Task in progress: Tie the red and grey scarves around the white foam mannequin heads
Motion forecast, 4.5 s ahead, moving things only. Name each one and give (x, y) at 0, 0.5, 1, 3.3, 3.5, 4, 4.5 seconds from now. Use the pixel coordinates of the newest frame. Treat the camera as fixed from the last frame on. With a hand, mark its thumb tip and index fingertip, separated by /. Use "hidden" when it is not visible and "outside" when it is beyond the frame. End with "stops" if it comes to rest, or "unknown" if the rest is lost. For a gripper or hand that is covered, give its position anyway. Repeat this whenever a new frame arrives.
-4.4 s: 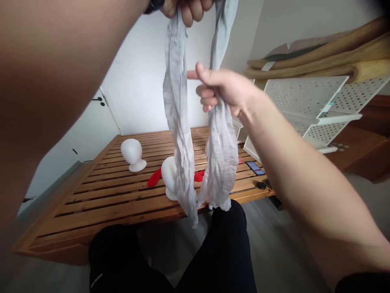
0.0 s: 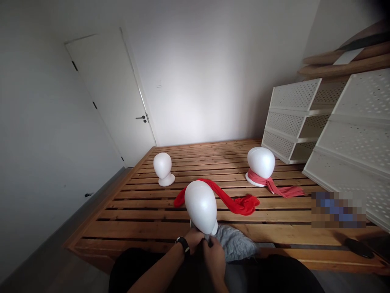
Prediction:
grey scarf: (230, 243) (221, 242) (196, 237) (210, 244) (224, 234) (255, 198) (259, 197)
white foam mannequin head: (201, 208) (201, 208) (201, 208) (219, 195) (255, 184) (289, 182) (282, 177)
right hand: (206, 240)/(205, 238) (213, 239)/(211, 244) (222, 244)/(220, 238) (213, 207)/(236, 187) (249, 200)/(284, 178) (285, 188)/(309, 170) (280, 184)/(298, 166)

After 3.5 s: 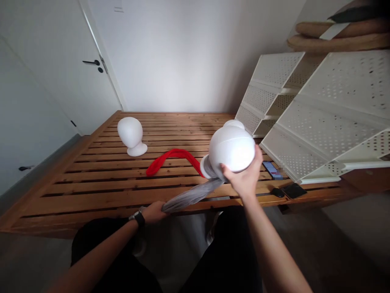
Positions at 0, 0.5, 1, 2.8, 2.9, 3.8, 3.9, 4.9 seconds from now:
grey scarf: (194, 195) (225, 162) (228, 160) (222, 164) stops
white foam mannequin head: (230, 151) (252, 151) (247, 147) (249, 153) stops
white foam mannequin head: (131, 135) (131, 135) (131, 135) (134, 135) (131, 135) (172, 166) (173, 166) (173, 171)
left hand: (169, 214)/(171, 214) (208, 157)/(208, 153) (212, 154)/(212, 153) (142, 126)/(123, 119) (139, 126)/(120, 117) (185, 162)/(166, 147) (185, 161)/(167, 148) (160, 180)/(165, 180)
right hand: (222, 166)/(258, 145) (249, 155)/(270, 141) (246, 152)/(263, 138) unknown

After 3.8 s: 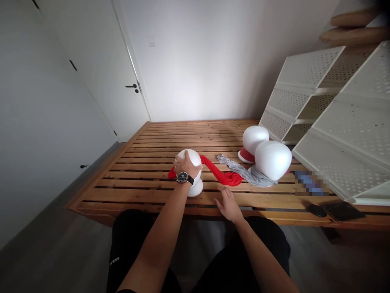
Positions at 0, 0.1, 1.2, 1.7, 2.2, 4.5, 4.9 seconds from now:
bright red scarf: (209, 165) (209, 165) (209, 165) (209, 165) (215, 170) (247, 108) (220, 158)
white foam mannequin head: (190, 169) (191, 170) (191, 173) (197, 175) hidden (193, 176) (193, 176)
left hand: (202, 166)/(186, 152) (203, 165)/(187, 152) (179, 181)/(184, 182) (190, 194)/(190, 187) (176, 178)/(173, 172) unknown
right hand: (217, 199)/(217, 189) (217, 199)/(217, 189) (190, 194)/(196, 179) (195, 194)/(195, 184) unknown

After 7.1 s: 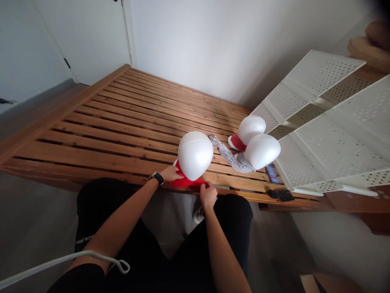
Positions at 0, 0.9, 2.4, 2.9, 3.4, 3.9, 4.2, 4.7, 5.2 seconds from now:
bright red scarf: (188, 181) (170, 179) (172, 185) (186, 182) (183, 186) (161, 164) (189, 169) (238, 176) (240, 173)
white foam mannequin head: (195, 155) (195, 155) (178, 149) (178, 149) (179, 151) (181, 150) (234, 153) (281, 179) (283, 175)
left hand: (185, 177)/(181, 176) (152, 167)/(152, 167) (165, 204)/(164, 210) (214, 240)/(212, 238) (185, 201)/(186, 197) (146, 158)/(149, 155) (160, 168)/(157, 168) (220, 161)/(216, 160) (230, 148)/(236, 139)
right hand: (204, 184)/(202, 182) (200, 181)/(198, 178) (170, 154)/(187, 130) (165, 151)/(185, 130) (173, 158)/(186, 131) (177, 155)/(192, 129) (231, 169)/(256, 143) (278, 185)/(304, 171) (280, 179)/(299, 163)

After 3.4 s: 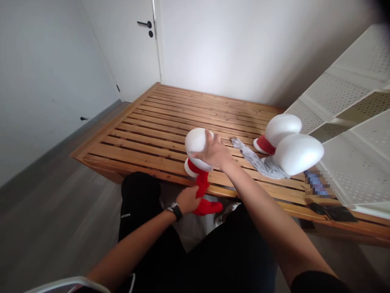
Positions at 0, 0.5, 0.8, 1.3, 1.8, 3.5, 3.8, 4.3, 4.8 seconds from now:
bright red scarf: (202, 184) (183, 160) (208, 168) (264, 180) (268, 178) (267, 182) stops
white foam mannequin head: (199, 150) (203, 149) (263, 151) (328, 185) (332, 180) (326, 190) stops
left hand: (204, 197)/(205, 194) (171, 156)/(173, 154) (182, 166)/(180, 166) (242, 162)/(238, 162) (256, 151)/(263, 141) (153, 171)/(149, 176) (183, 187)/(184, 178) (182, 188)/(184, 175) (182, 191)/(185, 174)
right hand: (193, 156)/(206, 131) (196, 153)/(211, 130) (251, 167)/(280, 140) (318, 193)/(361, 178) (321, 186)/(353, 168) (269, 203)/(267, 204) (227, 198)/(226, 191) (218, 203)/(220, 185) (218, 203)/(219, 185)

